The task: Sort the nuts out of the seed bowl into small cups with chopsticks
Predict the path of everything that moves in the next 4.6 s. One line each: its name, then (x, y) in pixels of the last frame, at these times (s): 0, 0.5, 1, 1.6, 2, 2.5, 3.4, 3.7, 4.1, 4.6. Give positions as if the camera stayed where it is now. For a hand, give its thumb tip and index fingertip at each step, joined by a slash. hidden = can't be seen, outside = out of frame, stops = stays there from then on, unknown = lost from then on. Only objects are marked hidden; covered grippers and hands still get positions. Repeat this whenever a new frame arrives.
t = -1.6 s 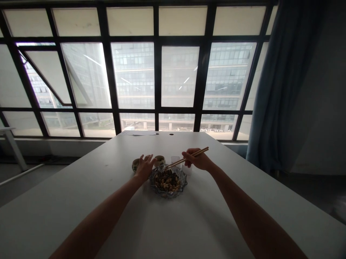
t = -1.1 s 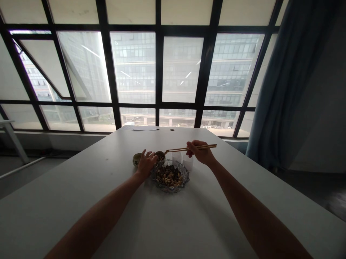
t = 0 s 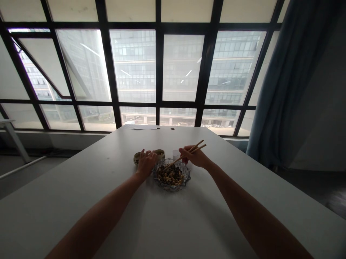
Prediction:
wooden chopsticks: (186, 155) (185, 156) (183, 158) (187, 154) (180, 158) (183, 156) (194, 145) (195, 144) (197, 144) (207, 142)
small dark seed: hidden hidden hidden hidden hidden hidden (166, 150) (168, 149) (169, 148) (183, 147)
left hand: (154, 159)/(158, 156) (158, 165)/(159, 161) (155, 166)/(158, 161) (157, 165)/(159, 163) (157, 165)/(159, 163) (155, 168)/(158, 163) (152, 170)/(157, 161) stops
right hand: (178, 149)/(182, 158) (177, 153)/(182, 160) (173, 159)/(179, 164) (177, 151)/(182, 158) (170, 158)/(176, 164) (175, 152)/(180, 159) (193, 136)/(192, 144) (195, 136)/(194, 144) (196, 135)/(195, 142) (200, 135)/(202, 143)

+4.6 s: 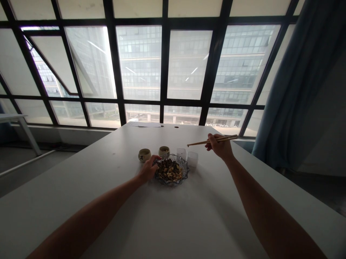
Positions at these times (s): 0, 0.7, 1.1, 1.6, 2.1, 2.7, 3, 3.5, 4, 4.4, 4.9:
wooden chopsticks: (212, 140) (207, 144) (198, 153) (191, 156) (198, 169) (198, 165) (196, 169) (194, 168) (192, 168) (195, 162) (196, 161)
right hand: (206, 133)/(208, 142) (204, 138)/(204, 144) (195, 144)/(194, 154) (185, 148)/(186, 159) (190, 165)/(193, 174) (195, 159)/(192, 166) (189, 165)/(190, 173) (188, 164)/(189, 172) (185, 165)/(186, 172) (196, 153)/(194, 162) (198, 153)/(196, 161)

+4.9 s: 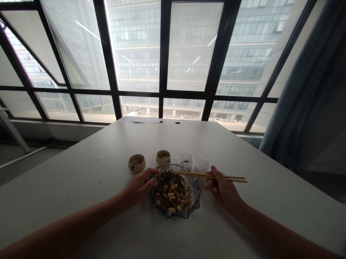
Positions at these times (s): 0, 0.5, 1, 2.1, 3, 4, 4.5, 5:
wooden chopsticks: (209, 176) (224, 174) (241, 159) (224, 183) (213, 178) (211, 182) (211, 181) (221, 193)
small dark seed: (172, 172) (177, 167) (202, 157) hidden hidden hidden hidden hidden
left hand: (157, 179)/(159, 176) (156, 179)/(159, 176) (156, 178)/(158, 175) (157, 214)/(153, 187) stops
right hand: (211, 165)/(207, 175) (219, 165)/(214, 174) (242, 147)/(243, 157) (213, 174)/(214, 186) (214, 164)/(212, 177) (212, 169)/(208, 181) (210, 169)/(209, 181) (219, 182)/(210, 189)

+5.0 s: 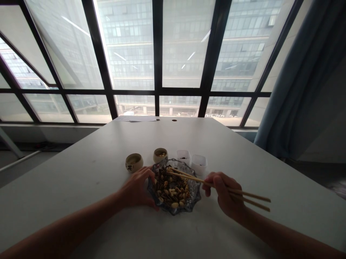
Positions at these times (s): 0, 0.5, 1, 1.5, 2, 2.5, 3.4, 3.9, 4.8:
wooden chopsticks: (217, 187) (218, 193) (195, 154) (210, 164) (208, 163) (207, 158) (214, 167) (210, 167) (214, 195)
right hand: (215, 176)/(206, 184) (215, 187)/(205, 191) (191, 147)/(187, 154) (199, 157)/(198, 170) (196, 155)/(196, 166) (206, 144)/(204, 156) (206, 155)/(203, 169) (205, 155)/(202, 169) (200, 189)/(197, 191)

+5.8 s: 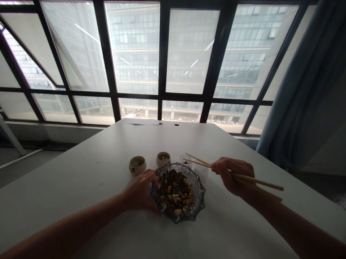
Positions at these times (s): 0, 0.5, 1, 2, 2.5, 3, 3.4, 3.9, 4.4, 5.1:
wooden chopsticks: (232, 174) (222, 170) (204, 174) (223, 179) (223, 176) (220, 176) (220, 176) (193, 153) (205, 166) (206, 170)
pale nut: hidden hidden hidden hidden hidden hidden (176, 182) (162, 156) hidden hidden
right hand: (215, 162)/(215, 172) (208, 160)/(209, 175) (205, 158)/(203, 172) (212, 168)/(208, 180) (214, 165)/(209, 179) (207, 165)/(206, 181) (210, 164)/(207, 180) (190, 145)/(187, 154) (193, 158)/(195, 170) (191, 167)/(198, 179)

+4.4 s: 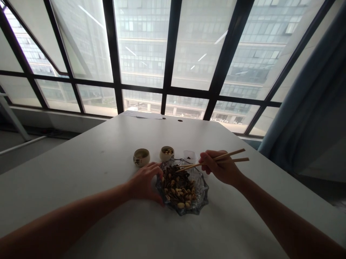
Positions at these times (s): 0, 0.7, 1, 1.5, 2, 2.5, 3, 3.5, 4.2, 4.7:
wooden chopsticks: (213, 162) (213, 166) (213, 168) (213, 165) (219, 151) (251, 142) (248, 144) (216, 158) (219, 153) (226, 145)
small dark seed: hidden hidden hidden hidden (181, 165) (207, 153) hidden hidden hidden hidden
brown oval nut: hidden hidden hidden hidden hidden hidden hidden hidden (178, 169) (179, 153)
right hand: (201, 154)/(202, 166) (198, 162)/(204, 175) (198, 163)/(204, 176) (199, 161)/(204, 174) (222, 135)/(217, 149) (234, 131)/(231, 144) (234, 134)/(230, 146) (204, 153)/(205, 163) (216, 139)/(212, 152) (228, 131)/(221, 143)

